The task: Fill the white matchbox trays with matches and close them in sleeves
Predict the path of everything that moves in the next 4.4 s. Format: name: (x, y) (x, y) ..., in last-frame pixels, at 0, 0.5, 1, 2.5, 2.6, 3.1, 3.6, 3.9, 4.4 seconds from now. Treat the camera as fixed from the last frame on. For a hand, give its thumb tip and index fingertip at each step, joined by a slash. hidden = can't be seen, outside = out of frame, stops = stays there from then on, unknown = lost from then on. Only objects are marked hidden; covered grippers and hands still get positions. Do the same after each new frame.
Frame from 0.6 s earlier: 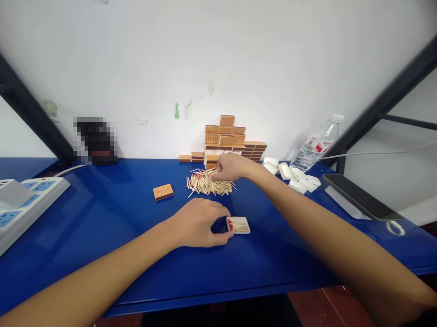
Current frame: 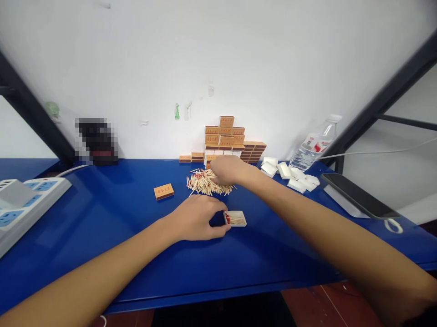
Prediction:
white matchbox tray: (235, 219) (227, 207) (225, 203) stops
small bunch of red-tipped matches: (213, 175) (224, 176) (228, 193) (227, 200) stops
left hand: (228, 227)/(226, 220) (223, 214)/(217, 212) (220, 210)/(211, 209) (221, 211)/(216, 207) (221, 211)/(217, 206) (220, 211)/(217, 204) (221, 210)/(216, 205) stops
right hand: (218, 180)/(218, 178) (228, 177)/(236, 181) (233, 196)/(238, 200) (223, 197)/(223, 201) (223, 196)/(224, 201) (234, 195)/(247, 201) (232, 188)/(238, 196) (235, 195)/(234, 197) (238, 195)/(238, 196)

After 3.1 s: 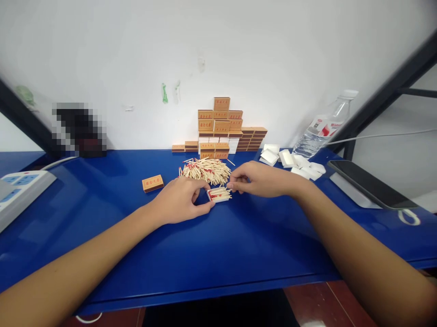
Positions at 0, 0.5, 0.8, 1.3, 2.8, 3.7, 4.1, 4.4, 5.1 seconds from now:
red-tipped wooden match: hidden hidden hidden hidden hidden (222, 201) (224, 203) (226, 204) (235, 206)
right hand: (227, 187)/(242, 194) (226, 180)/(233, 187) (229, 187)/(228, 189) (232, 187)/(232, 188) (229, 191)/(228, 197) (225, 196)/(232, 197) (227, 193)/(230, 196) (231, 190)/(231, 194) (226, 189)/(229, 192)

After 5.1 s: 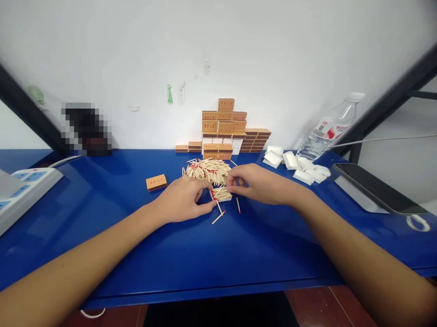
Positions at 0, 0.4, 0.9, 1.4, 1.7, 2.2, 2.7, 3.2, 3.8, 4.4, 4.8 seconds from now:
right hand: (229, 189)/(232, 192) (227, 188)/(232, 193) (237, 180)/(241, 185) (227, 188)/(231, 192) (229, 189)/(236, 193) (226, 190)/(227, 192) (225, 192)/(228, 195) (225, 190)/(230, 192) (222, 189)/(226, 193) stops

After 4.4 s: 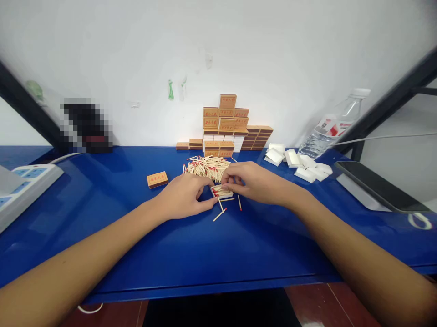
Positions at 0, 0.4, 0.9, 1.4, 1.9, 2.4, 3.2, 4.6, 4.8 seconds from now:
red-tipped wooden match: (221, 203) (221, 203) (221, 203) (221, 203) (221, 203) (221, 203) (221, 203) (222, 195) hidden
right hand: (225, 187)/(226, 190) (224, 186)/(228, 189) (223, 197)/(231, 196) (227, 187)/(228, 190) (231, 193)/(230, 196) (229, 196)/(230, 198) (228, 190)/(231, 191) (227, 190)/(228, 193) (227, 187)/(228, 188)

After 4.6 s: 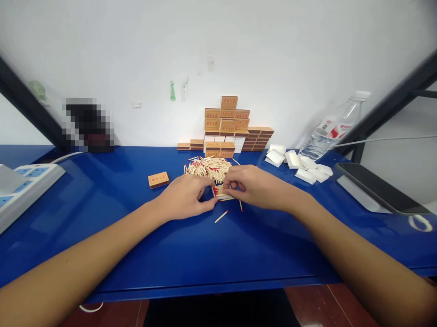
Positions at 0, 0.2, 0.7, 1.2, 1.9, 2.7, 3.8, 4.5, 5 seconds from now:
white matchbox tray: (223, 193) (223, 193) (223, 193) (222, 192) (223, 192) (223, 193) (222, 190) (221, 181) (221, 180)
small bunch of red-tipped matches: (223, 192) (223, 192) (223, 192) (222, 191) (223, 191) (223, 192) (222, 189) (221, 180) (221, 179)
red-tipped wooden match: (221, 216) (221, 216) (221, 216) (221, 216) (221, 216) (221, 216) (221, 178) hidden hidden
left hand: (216, 200)/(213, 195) (216, 200)/(214, 194) (216, 200)/(213, 196) (215, 199)/(213, 194) (216, 199)/(213, 195) (216, 199)/(214, 195) (214, 195)/(210, 193) (214, 189)/(212, 182) (212, 187)/(209, 182)
right hand: (227, 190)/(229, 193) (228, 187)/(229, 188) (228, 189)/(230, 192) (230, 190)/(227, 194) (228, 190)/(230, 193) (228, 189)/(231, 193) (225, 182)/(223, 181) (220, 177)/(225, 178) (225, 182)/(228, 183)

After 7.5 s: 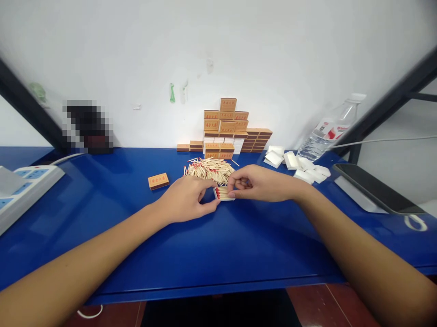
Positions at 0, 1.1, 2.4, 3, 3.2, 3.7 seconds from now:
right hand: (229, 195)/(233, 196) (232, 171)/(236, 175) (229, 169)/(237, 175) (223, 189)/(229, 189) (224, 190)/(229, 191) (234, 169)/(238, 172)

